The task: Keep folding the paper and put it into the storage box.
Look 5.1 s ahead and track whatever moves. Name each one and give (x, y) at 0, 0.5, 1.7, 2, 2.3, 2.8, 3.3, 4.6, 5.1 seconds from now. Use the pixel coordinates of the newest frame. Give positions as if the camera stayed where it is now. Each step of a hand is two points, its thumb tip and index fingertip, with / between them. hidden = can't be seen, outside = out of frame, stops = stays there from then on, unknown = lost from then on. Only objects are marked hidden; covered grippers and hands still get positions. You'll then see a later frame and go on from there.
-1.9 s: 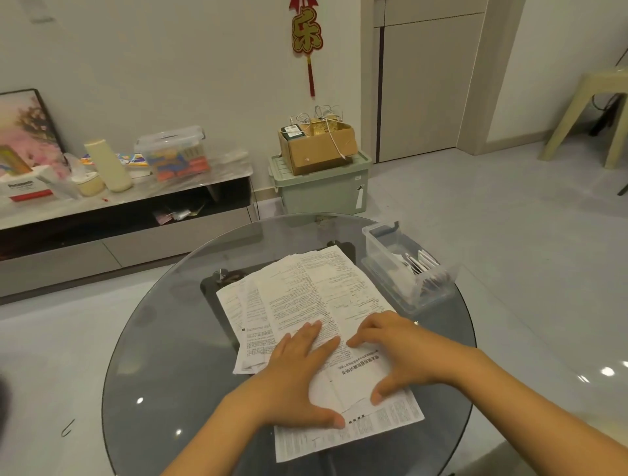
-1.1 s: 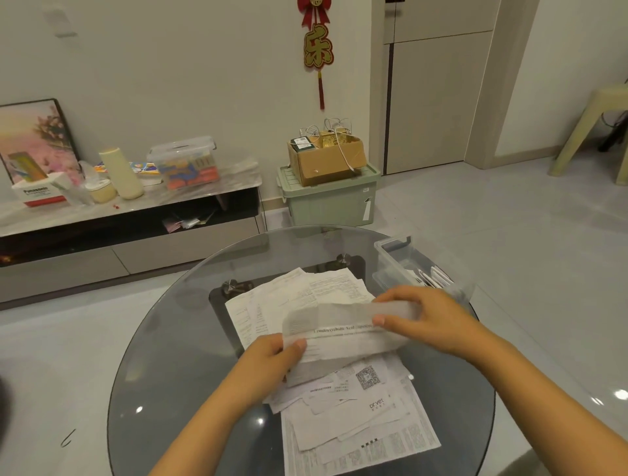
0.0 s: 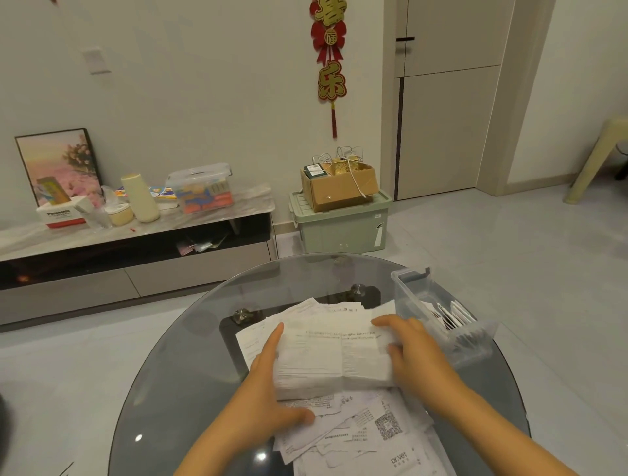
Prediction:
large white printed leaflet: (336, 355) (341, 376) (330, 366) (334, 370) (318, 373) (335, 380) (331, 372) (341, 379) (361, 394)
left hand: (315, 413)/(282, 318) (314, 400)/(291, 336) (339, 394)/(355, 399) (301, 362)/(318, 376) (315, 374)/(287, 329) (321, 414)/(320, 367) (330, 393)/(334, 395) (326, 389)/(303, 335) (359, 415)/(354, 377)
right hand: (391, 340)/(371, 316) (360, 384)/(366, 337) (369, 353)/(371, 359) (352, 356)/(352, 314) (330, 371)/(329, 320) (355, 382)/(342, 339) (324, 389)/(317, 381) (367, 390)/(356, 332) (378, 411)/(358, 374)

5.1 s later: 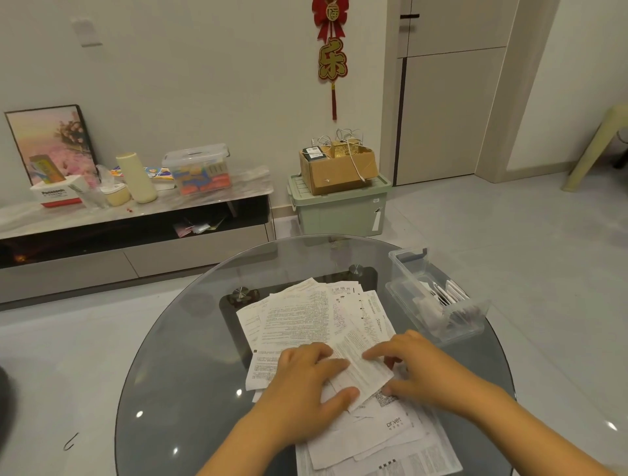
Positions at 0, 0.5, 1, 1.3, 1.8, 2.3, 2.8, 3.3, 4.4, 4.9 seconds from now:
large white printed leaflet: (358, 365) (354, 365) (346, 367) (350, 372) (391, 292) (465, 252) (468, 265) (459, 280) hidden hidden
clear plastic storage box: (436, 295) (436, 295) (436, 295) (436, 295) (436, 295) (436, 295) (441, 295) (435, 296) (418, 288) (425, 287)
left hand: (356, 383)/(352, 349) (348, 357)/(350, 361) (332, 363)/(332, 336) (339, 366)/(336, 353) (379, 295)/(380, 289) (435, 261)/(440, 262) (466, 287)/(470, 295) (461, 285)/(456, 299) (408, 285)/(414, 265) (335, 376)/(331, 328)
right hand: (374, 381)/(355, 347) (359, 346)/(361, 346) (358, 352)/(351, 330) (358, 345)/(360, 345) (399, 290)/(405, 273) (478, 251)/(476, 250) (482, 263)/(478, 259) (473, 272)/(467, 273) (442, 272)/(436, 267) (369, 345)/(366, 330)

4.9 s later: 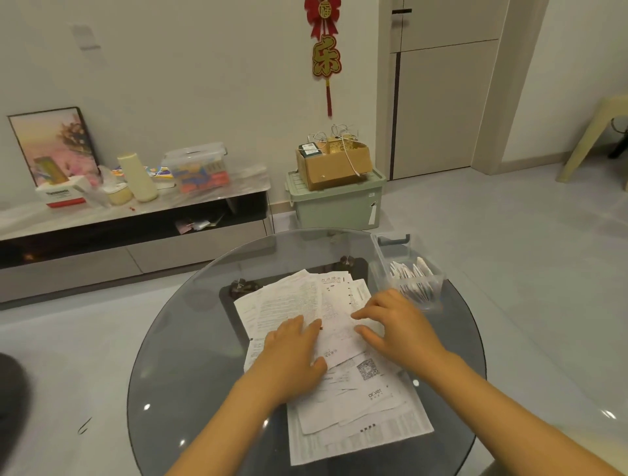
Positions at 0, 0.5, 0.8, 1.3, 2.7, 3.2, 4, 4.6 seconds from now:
narrow white printed leaflet: (285, 314) (294, 327) (305, 335) (307, 329) (313, 337) (320, 346) (327, 348) (322, 340)
left hand: (322, 354)/(319, 312) (315, 350)/(317, 346) (313, 356)/(318, 351) (302, 349)/(275, 298) (303, 344)/(305, 322) (315, 348)/(298, 299) (331, 366)/(332, 343) (326, 339)/(322, 342)
right hand: (354, 326)/(352, 313) (331, 349)/(324, 334) (341, 335)/(350, 342) (321, 340)/(334, 301) (342, 337)/(340, 335) (331, 350)/(331, 301) (341, 359)/(327, 327) (332, 325)/(328, 322)

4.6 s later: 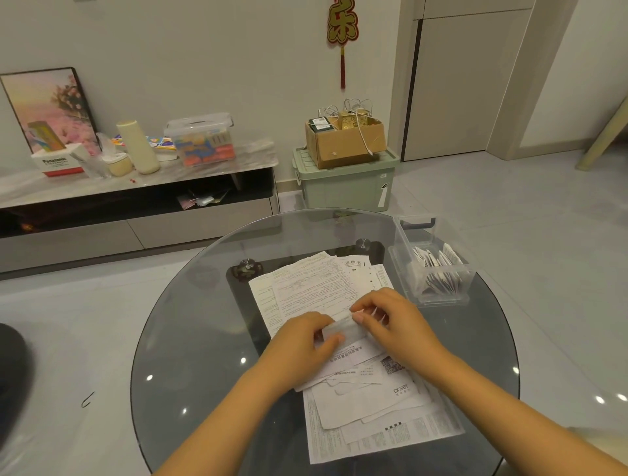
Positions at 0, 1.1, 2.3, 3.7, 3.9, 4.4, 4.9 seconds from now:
narrow white printed leaflet: (342, 331) (352, 309) (467, 228) hidden hidden hidden hidden
pale lilac printed leaflet: (316, 302) (316, 302) (316, 302) (316, 302) (316, 302) (316, 302) (326, 316)
left hand: (346, 330)/(341, 332) (342, 305)/(342, 316) (458, 252)/(465, 259) (424, 250)/(443, 238) (381, 280)/(396, 261) (339, 364)/(332, 315) (340, 380)/(342, 332)
right hand: (353, 314)/(349, 311) (363, 301)/(370, 302) (479, 230)/(479, 216) (456, 248)/(451, 245) (419, 268)/(417, 264) (359, 334)/(351, 312) (359, 355)/(352, 346)

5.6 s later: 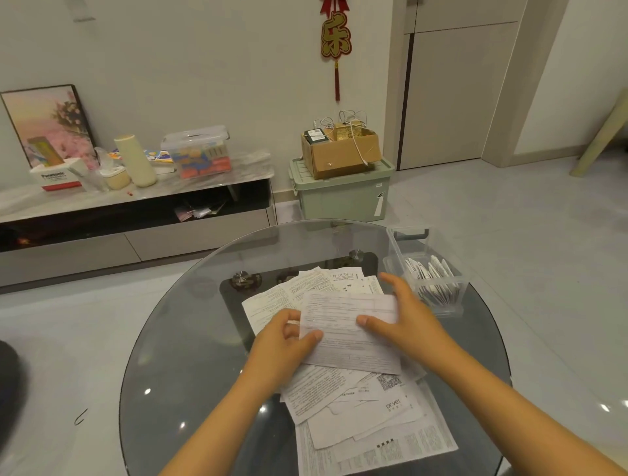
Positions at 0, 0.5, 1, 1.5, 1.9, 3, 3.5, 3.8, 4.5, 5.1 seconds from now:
pale lilac printed leaflet: (348, 332) (346, 339) (354, 343) (345, 338) (331, 333) (337, 342) (332, 342) (331, 345) (355, 326) (432, 248)
left hand: (322, 331)/(311, 318) (330, 359)/(311, 301) (361, 381)/(356, 332) (349, 348)/(361, 354) (332, 350)/(319, 299) (326, 337)/(325, 336) (328, 348)/(325, 308) (333, 354)/(332, 314) (340, 305)/(348, 311) (416, 238)/(421, 222)
right hand: (355, 319)/(374, 269) (364, 375)/(359, 299) (385, 349)/(367, 344) (364, 346)/(349, 316) (329, 349)/(331, 286) (337, 371)/(338, 349) (338, 348)/(329, 312) (340, 344)/(329, 318) (364, 306)/(360, 312) (450, 250)/(444, 251)

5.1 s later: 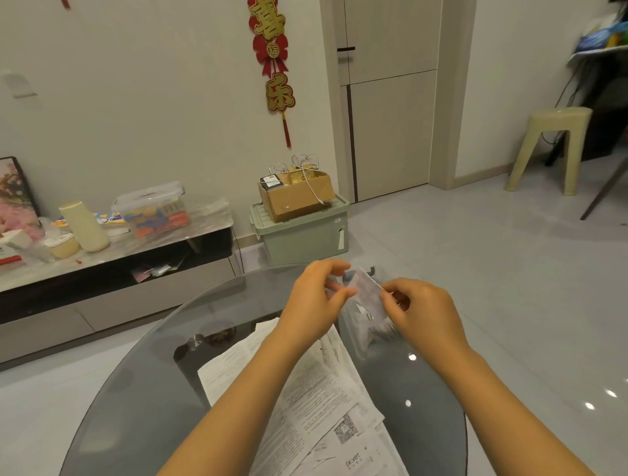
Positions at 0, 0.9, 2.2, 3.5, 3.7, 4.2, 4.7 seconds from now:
pale lilac printed leaflet: (366, 292) (396, 291) hidden hidden hidden hidden hidden
cream printed leaflet: (299, 393) (299, 393) (299, 393) (280, 402) (286, 402) (281, 400) (287, 400)
left hand: (353, 283)/(355, 267) (384, 302)/(398, 309) (342, 312)/(362, 295) (287, 454)/(289, 444) (275, 443)/(283, 416) (270, 411)/(247, 375) (279, 426)/(246, 357)
right hand: (385, 290)/(380, 292) (405, 290)/(405, 291) (374, 314)/(370, 303) (306, 403)/(313, 409) (306, 383)/(305, 386) (287, 401)/(287, 367) (311, 398)/(294, 361)

